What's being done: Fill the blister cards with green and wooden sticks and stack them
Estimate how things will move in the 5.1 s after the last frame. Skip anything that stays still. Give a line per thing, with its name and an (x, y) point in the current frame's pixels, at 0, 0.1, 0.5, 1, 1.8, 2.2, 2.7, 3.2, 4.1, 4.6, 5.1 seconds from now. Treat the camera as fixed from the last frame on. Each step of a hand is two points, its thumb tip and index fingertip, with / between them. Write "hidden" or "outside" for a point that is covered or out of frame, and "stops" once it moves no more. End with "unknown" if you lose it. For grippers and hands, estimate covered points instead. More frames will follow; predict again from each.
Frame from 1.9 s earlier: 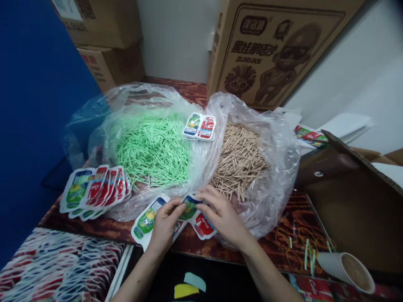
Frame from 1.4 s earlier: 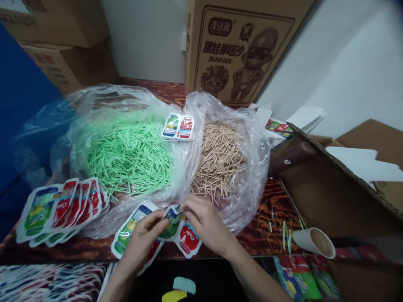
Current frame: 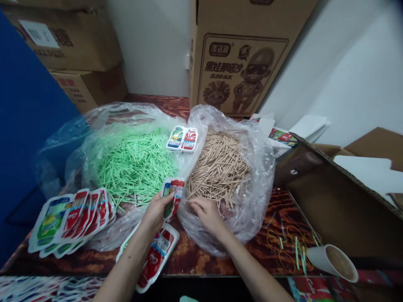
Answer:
green and red twin-bottle pouch: (173, 196) (174, 195) (173, 196) (173, 196) (174, 198) (176, 198) (176, 199) (174, 200) (152, 216) (148, 221) (153, 229)
small bunch of wooden sticks: hidden hidden hidden (211, 165) (201, 207) (203, 210) (201, 213) (203, 217) (202, 219) (201, 222) (201, 223)
left hand: (179, 193)/(177, 192) (179, 194)/(177, 192) (180, 195)/(177, 193) (179, 195)/(178, 193) (181, 197)/(178, 194) (182, 197)/(179, 195) (182, 197)/(179, 196) (179, 198)/(177, 196) (159, 217)/(154, 215) (154, 217)/(149, 214) (157, 221)/(154, 219)
right hand: (192, 202)/(185, 201) (202, 189)/(195, 189) (199, 174)/(197, 174) (210, 164)/(209, 168) (199, 206)/(196, 203) (198, 212)/(194, 214) (196, 214)/(193, 217) (197, 216)/(191, 218) (195, 218)/(188, 219) (194, 221)/(187, 222) (194, 221)/(186, 222)

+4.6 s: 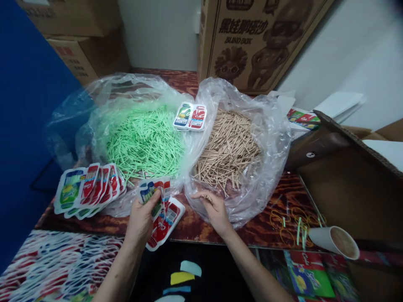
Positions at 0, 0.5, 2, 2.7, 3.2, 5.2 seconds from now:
green and red twin-bottle pouch: (156, 195) (161, 202) (176, 210) (177, 209) (172, 201) (74, 193)
small bunch of wooden sticks: (207, 199) (207, 200) (204, 178) (193, 182) hidden hidden
left hand: (162, 191)/(157, 188) (165, 195)/(161, 193) (177, 205)/(177, 204) (179, 204)/(181, 199) (171, 197)/(174, 195) unknown
right hand: (200, 197)/(193, 198) (200, 198)/(193, 197) (201, 173)/(200, 167) (189, 176)/(190, 178) (183, 188)/(177, 182) (87, 189)/(88, 184)

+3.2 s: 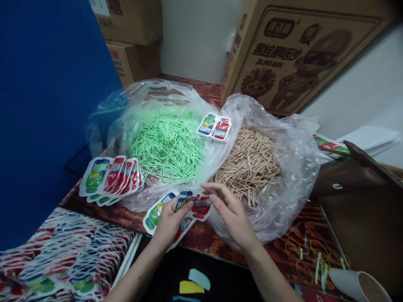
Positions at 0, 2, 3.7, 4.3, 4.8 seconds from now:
green and red twin-bottle pouch: (193, 206) (102, 180) hidden hidden hidden
stack of green and red pouches: (111, 180) (115, 182) (121, 196) (126, 198) (124, 192)
right hand: (210, 196)/(204, 188) (114, 179)/(115, 174) (126, 211)/(122, 181) (131, 210)/(128, 175) (132, 201)/(125, 182)

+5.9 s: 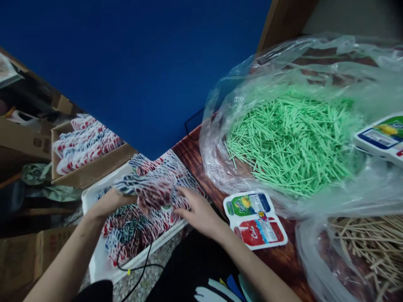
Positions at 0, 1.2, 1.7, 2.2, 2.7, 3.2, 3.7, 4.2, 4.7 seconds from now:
stack of green and red pouches: (146, 191) (151, 192) (152, 188) (154, 182) hidden hidden hidden hidden hidden
small bunch of green sticks: hidden hidden hidden hidden hidden hidden hidden (336, 148) (342, 184)
left hand: (142, 196)/(145, 189) (143, 193)/(135, 186) unknown
right hand: (174, 212)/(173, 189) (179, 232)/(177, 229) (179, 241)/(175, 230) (270, 169)/(261, 171) (238, 150)/(241, 147) (236, 147)/(239, 144) (264, 148)/(262, 145) (329, 144)/(323, 142) (328, 173)/(323, 180)

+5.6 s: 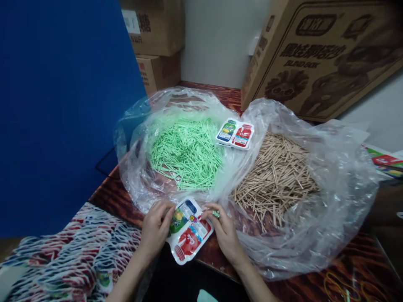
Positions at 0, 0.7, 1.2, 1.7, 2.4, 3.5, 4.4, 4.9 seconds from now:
green and red twin-bottle pouch: (188, 230) (188, 230) (190, 229) (190, 229) (177, 217) (180, 234) (210, 242) (217, 229)
small bunch of green sticks: (215, 215) (217, 214) (217, 215) (217, 215) (217, 215) (174, 180) (224, 202) hidden
left hand: (172, 208)/(176, 211) (177, 190)/(180, 188) (182, 207)/(178, 204) (181, 207)/(177, 212) (164, 204)/(164, 206) (168, 216)/(168, 218) (200, 217)/(205, 220) (204, 217)/(207, 211)
right hand: (210, 214)/(205, 209) (212, 213)/(207, 215) (212, 213)/(205, 213) (212, 213)/(204, 213) (211, 214)/(204, 214) (177, 187)/(177, 188) (218, 195)/(214, 199) (222, 218)/(210, 211)

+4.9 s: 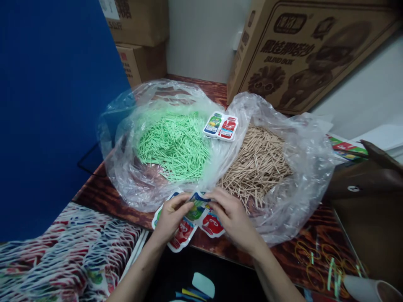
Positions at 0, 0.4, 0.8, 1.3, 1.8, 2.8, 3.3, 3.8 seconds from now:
green and red twin-bottle pouch: (205, 214) (209, 224) (208, 221) (214, 222) (212, 219) (207, 199) (207, 200) (207, 202)
left hand: (193, 204)/(196, 199) (199, 222)/(199, 216) (199, 224)/(198, 225) (212, 218)/(211, 221) (216, 215)/(215, 216) (216, 196)/(210, 195) (216, 197)/(211, 197) (215, 200)/(211, 199)
right hand: (209, 203)/(198, 198) (211, 209)/(202, 207) (219, 217)/(226, 232) (225, 212)/(232, 224) (230, 198)/(224, 207) (260, 185)/(254, 187) (250, 203)/(244, 200) (247, 192)/(247, 198)

